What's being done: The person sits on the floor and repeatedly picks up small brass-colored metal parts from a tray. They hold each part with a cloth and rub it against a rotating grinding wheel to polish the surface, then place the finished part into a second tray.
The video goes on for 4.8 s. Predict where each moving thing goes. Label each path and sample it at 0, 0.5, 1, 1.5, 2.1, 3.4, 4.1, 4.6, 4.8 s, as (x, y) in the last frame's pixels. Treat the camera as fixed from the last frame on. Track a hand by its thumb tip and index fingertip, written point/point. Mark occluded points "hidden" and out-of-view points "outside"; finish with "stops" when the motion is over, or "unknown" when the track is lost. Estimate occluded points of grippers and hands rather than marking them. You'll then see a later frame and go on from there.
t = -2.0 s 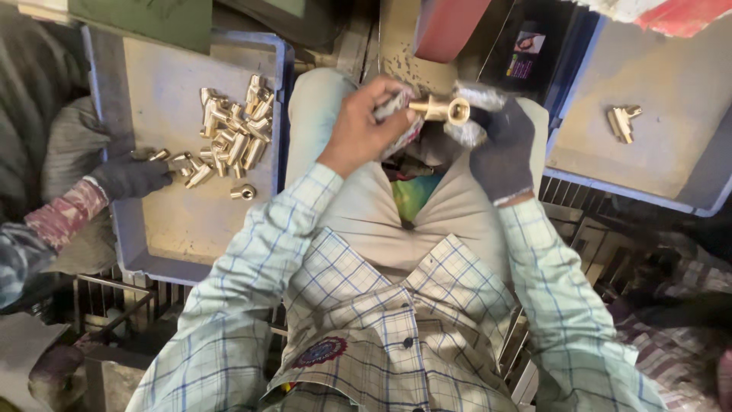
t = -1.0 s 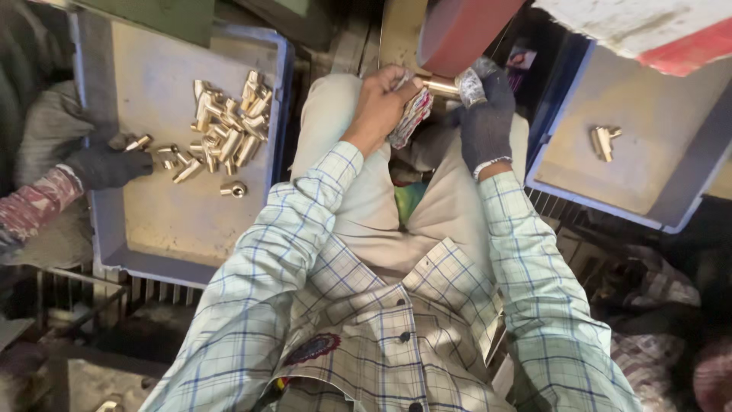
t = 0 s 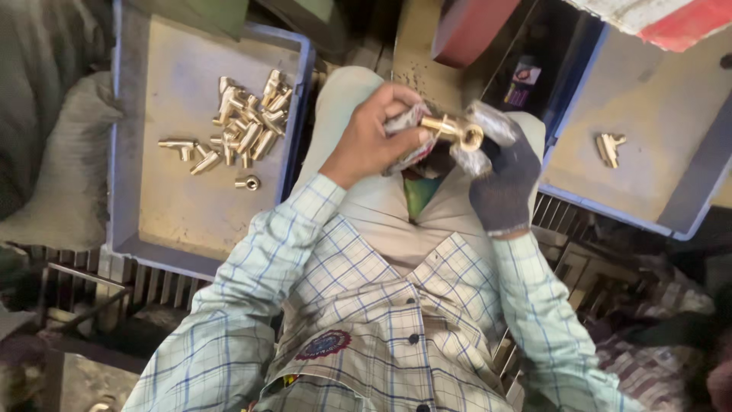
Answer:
brass tap fitting: (454, 130) (461, 84) (460, 89) (383, 120) (231, 102) stops
brass tap fitting: (610, 148) (610, 148) (610, 148) (610, 148) (610, 148) (609, 144) (612, 172) (469, 164) (467, 160)
multicolored folded cloth: (409, 140) (432, 111) (428, 114) (343, 143) (283, 132) (425, 157) (425, 141) (429, 191) (428, 186)
left hand: (423, 137)/(416, 110) (442, 86)/(432, 72) (441, 85)/(434, 77) (352, 134)/(346, 117) (261, 110)/(274, 112) (423, 129)/(427, 130) (413, 109)/(440, 124) (425, 152)/(445, 156) (429, 153)/(440, 153)
right hand: (453, 146)/(476, 118) (480, 92)/(492, 59) (487, 71)/(474, 78) (442, 146)/(469, 93) (517, 151)/(558, 124) (585, 160)/(613, 138) (638, 184)/(609, 159) (473, 187)/(483, 145) (476, 176)/(485, 142)

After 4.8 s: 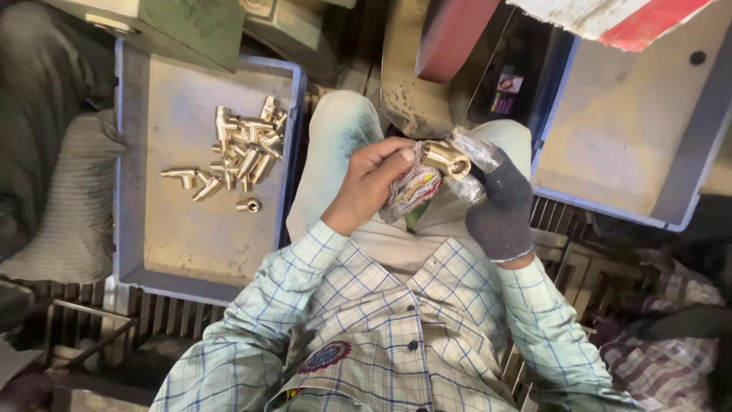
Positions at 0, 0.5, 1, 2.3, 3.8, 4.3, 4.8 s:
brass tap fitting: (446, 159) (456, 123) (440, 91) (455, 170) (434, 93) (439, 91) (460, 138)
multicolored folded cloth: (412, 188) (420, 152) (415, 125) (415, 190) (412, 123) (419, 119) (418, 172)
left hand: (409, 156)/(420, 154) (424, 120)/(426, 123) (417, 92)/(418, 98) (422, 152)/(430, 148) (416, 86)/(423, 92) (418, 87)/(425, 91) (419, 156)/(418, 142)
right hand: (457, 174)/(460, 140) (459, 141)/(473, 107) (450, 103)/(457, 84) (459, 185)/(476, 133) (451, 101)/(457, 94) (460, 87)/(451, 86) (460, 167)/(473, 104)

